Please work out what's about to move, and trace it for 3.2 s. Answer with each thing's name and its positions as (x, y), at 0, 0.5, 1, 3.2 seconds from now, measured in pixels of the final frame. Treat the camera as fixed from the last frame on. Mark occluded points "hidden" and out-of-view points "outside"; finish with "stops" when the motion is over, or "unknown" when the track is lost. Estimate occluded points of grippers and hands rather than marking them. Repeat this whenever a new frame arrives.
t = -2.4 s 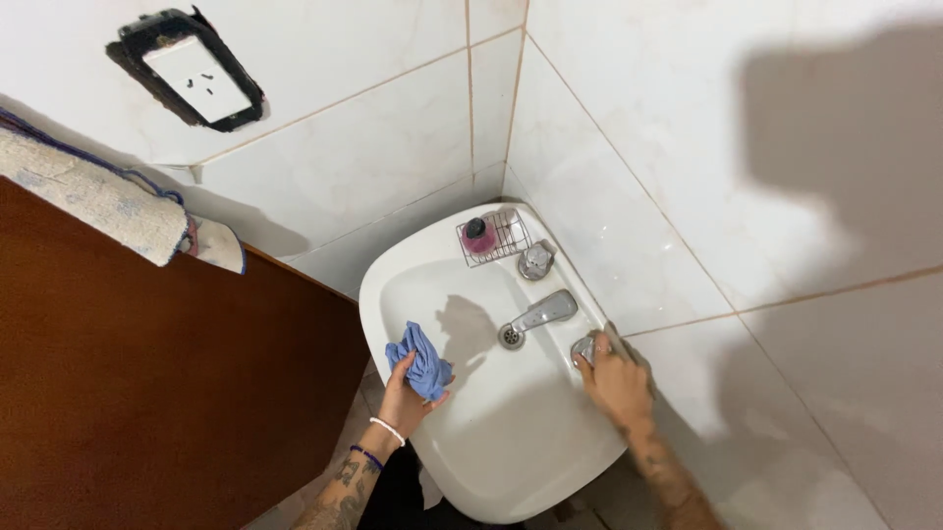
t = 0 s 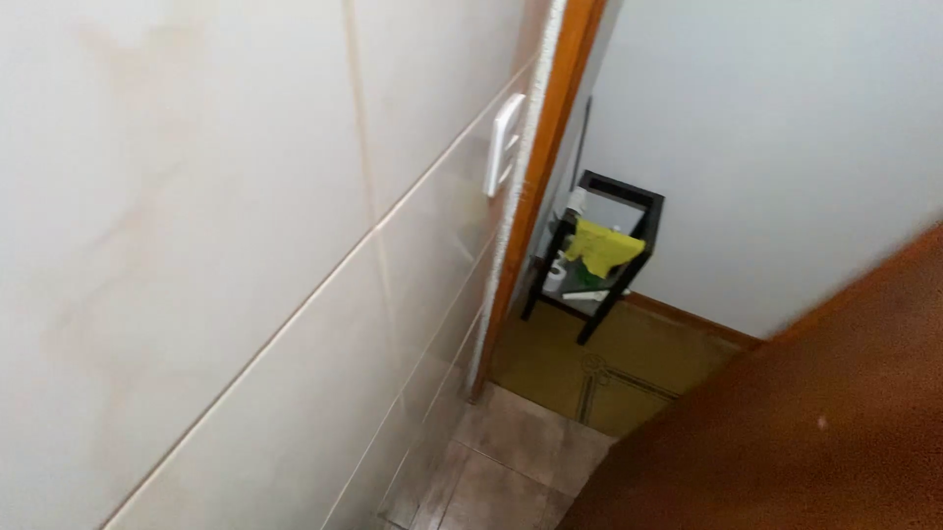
blue cloth: hidden hidden (674, 384) (645, 247)

